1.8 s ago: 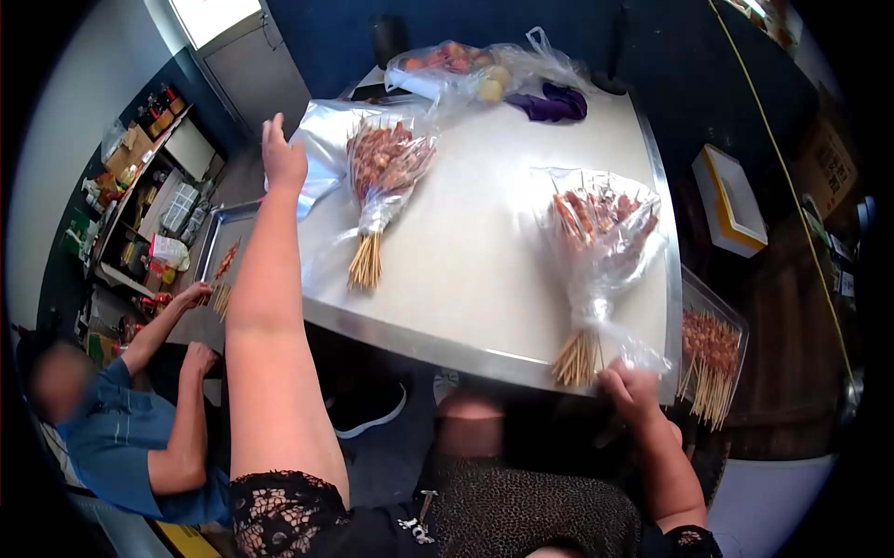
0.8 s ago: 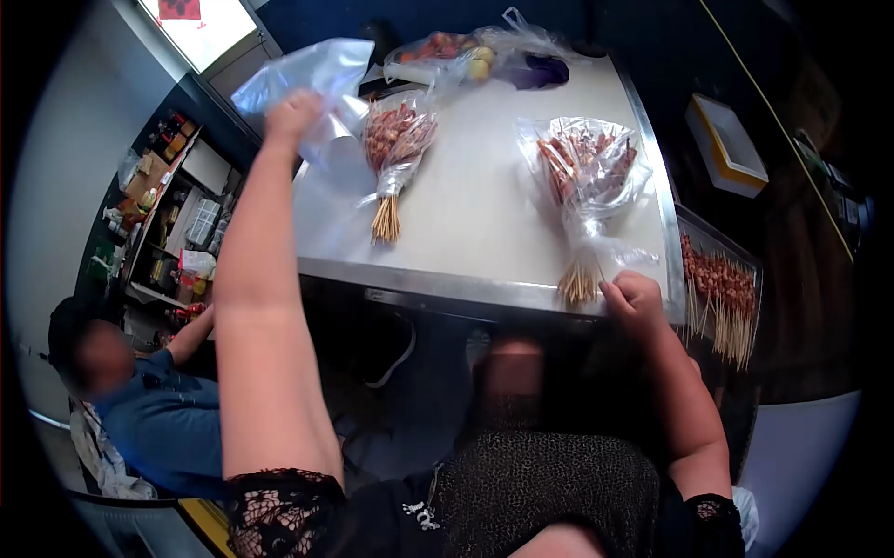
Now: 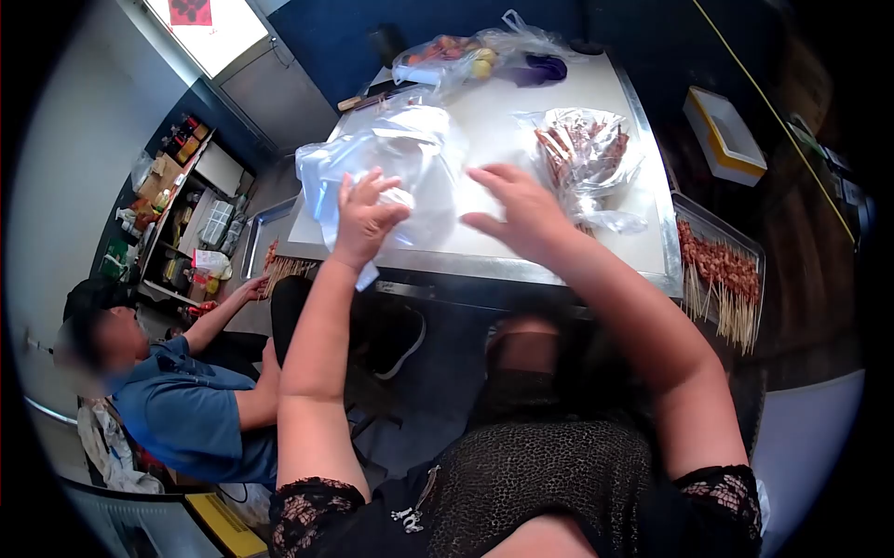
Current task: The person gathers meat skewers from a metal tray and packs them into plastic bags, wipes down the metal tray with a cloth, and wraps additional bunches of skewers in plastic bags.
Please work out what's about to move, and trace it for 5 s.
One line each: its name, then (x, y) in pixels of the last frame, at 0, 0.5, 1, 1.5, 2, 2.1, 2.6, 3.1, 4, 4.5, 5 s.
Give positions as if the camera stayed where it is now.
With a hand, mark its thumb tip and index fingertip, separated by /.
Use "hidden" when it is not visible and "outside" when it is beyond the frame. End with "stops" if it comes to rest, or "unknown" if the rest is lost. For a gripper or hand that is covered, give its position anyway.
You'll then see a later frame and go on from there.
stack of plastic bags: (366, 174) (343, 194) (353, 191) (362, 189) stops
clear plastic bag: hidden (425, 177) (457, 169) (457, 172) (469, 182) (469, 184) (472, 229) (543, 352) (665, 392) (660, 443) (656, 404)
left hand: (406, 217)/(405, 212) (394, 239)/(354, 180) unknown
right hand: (472, 219)/(476, 175) (445, 210)/(459, 200) (495, 207)/(498, 209) (501, 231)/(502, 188) (521, 233)/(528, 224) (518, 246)/(532, 243) (549, 305)/(592, 300) (615, 433)/(651, 433) (739, 400)/(732, 403) (704, 438)/(705, 436) (713, 282)/(711, 284)

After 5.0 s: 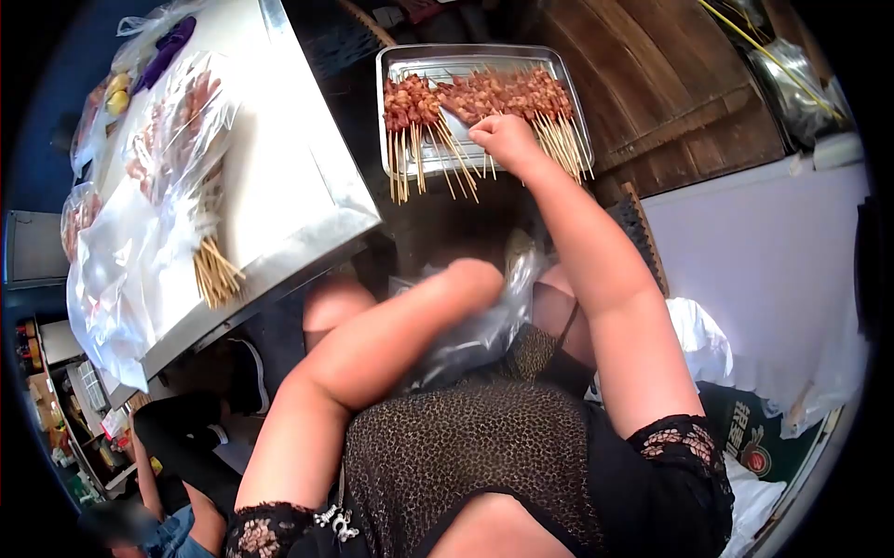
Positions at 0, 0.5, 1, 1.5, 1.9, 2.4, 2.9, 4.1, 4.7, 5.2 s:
clear plastic bag: (468, 332) (448, 301) (445, 302) (449, 303) (446, 303) hidden hidden hidden (443, 305) (440, 305)
right hand: (470, 135)/(472, 135) (459, 118)/(466, 120) (451, 140)/(459, 144) (458, 144)/(469, 147) (442, 144)/(453, 147) (428, 132)/(437, 138) (420, 136)/(427, 140) (426, 136)/(430, 139) (419, 138)/(423, 144) (406, 133)/(420, 142)

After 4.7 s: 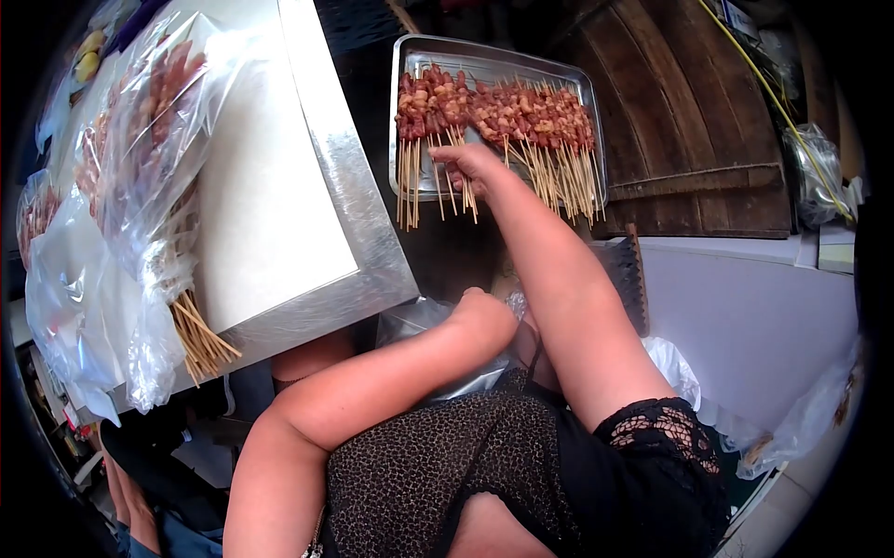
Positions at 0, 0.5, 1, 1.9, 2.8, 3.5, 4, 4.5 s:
clear plastic bag: (447, 349) (441, 349) (441, 349) (445, 349) (448, 348) (454, 363) (430, 333) (430, 333)
large bunch of meat skewers: (433, 123) (434, 121) (436, 121) (444, 121) (447, 124) (447, 123) (463, 134) (461, 145)
left hand: (491, 332)/(488, 330) (490, 332)/(487, 328) (489, 333)/(488, 329) (493, 333)/(489, 330) (494, 334)/(491, 332) (500, 302)/(500, 272) (479, 175)/(487, 185) (485, 191)/(490, 198)
right hand: (436, 153)/(440, 160) (423, 146)/(436, 158) (431, 151)/(435, 155) (443, 149)/(445, 160) (447, 155)/(451, 162) (450, 167)/(451, 166) (460, 183)/(469, 182) (544, 163)/(548, 169)

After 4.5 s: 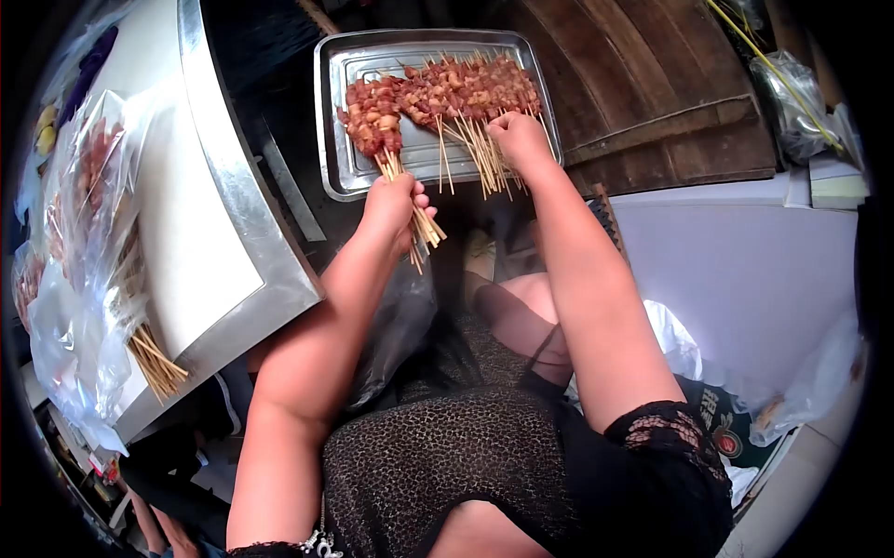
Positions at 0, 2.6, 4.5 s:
large bunch of meat skewers: (377, 137) (386, 162) (385, 164)
right hand: (478, 136)/(486, 141) (496, 137)/(510, 133) (468, 135)/(480, 138)

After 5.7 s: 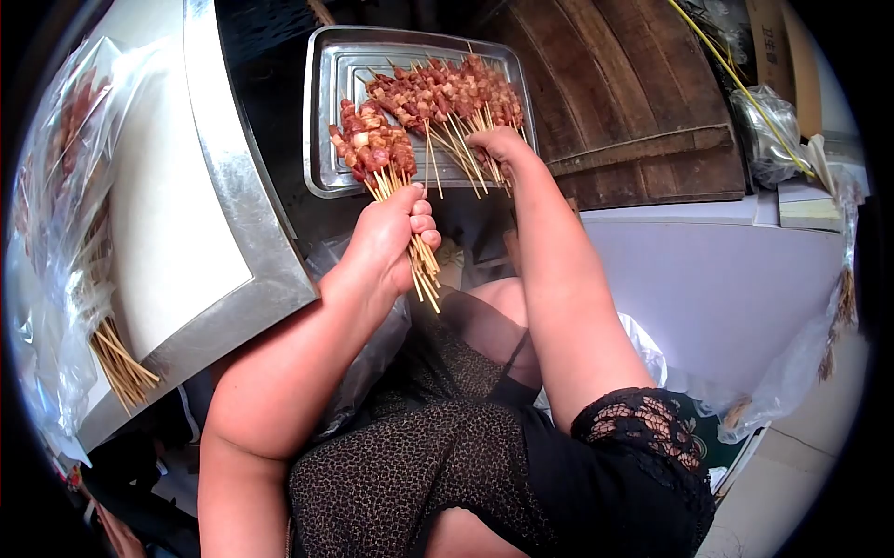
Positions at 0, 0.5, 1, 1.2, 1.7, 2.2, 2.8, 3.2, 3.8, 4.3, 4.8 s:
large bunch of meat skewers: hidden (379, 166) (378, 166) (377, 165) (372, 146) (378, 150) (378, 129) (393, 134) (401, 150) stops
right hand: (466, 140)/(474, 146) (459, 140)/(466, 146) (433, 139)/(448, 142) (429, 148)/(448, 150) (464, 124)/(466, 129) (411, 195)/(415, 192) (485, 165)/(482, 167) (522, 136)/(523, 141) (513, 134)/(518, 141) (529, 142)/(531, 144) (525, 145)/(529, 152)

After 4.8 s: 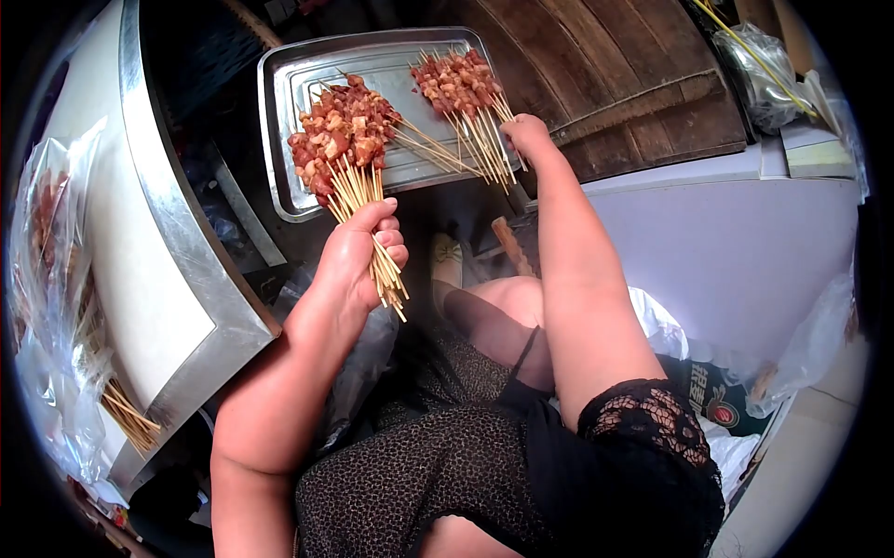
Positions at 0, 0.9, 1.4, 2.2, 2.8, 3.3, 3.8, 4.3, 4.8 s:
large bunch of meat skewers: (345, 167) (343, 166) (345, 164) (340, 161) (441, 119) (600, 529) outside hidden hidden
small bunch of meat skewers: (450, 95) (450, 95) (450, 95) (450, 95) hidden hidden hidden (473, 95) (420, 87)
left hand: (392, 200)/(382, 214) (392, 200)/(382, 214) (394, 201)/(383, 213) (395, 203)/(384, 213) (448, 302)/(434, 251) (494, 557)/(478, 552) outside/(315, 548) (199, 535)/(169, 531) (175, 536)/(155, 540)
right hand: (499, 127)/(505, 133) (496, 127)/(500, 131) (477, 129)/(486, 136) (494, 101)/(490, 112) (467, 261)/(452, 230) (481, 487)/(475, 444) (442, 509)/(402, 451) (490, 130)/(497, 121) (435, 128)/(442, 115)

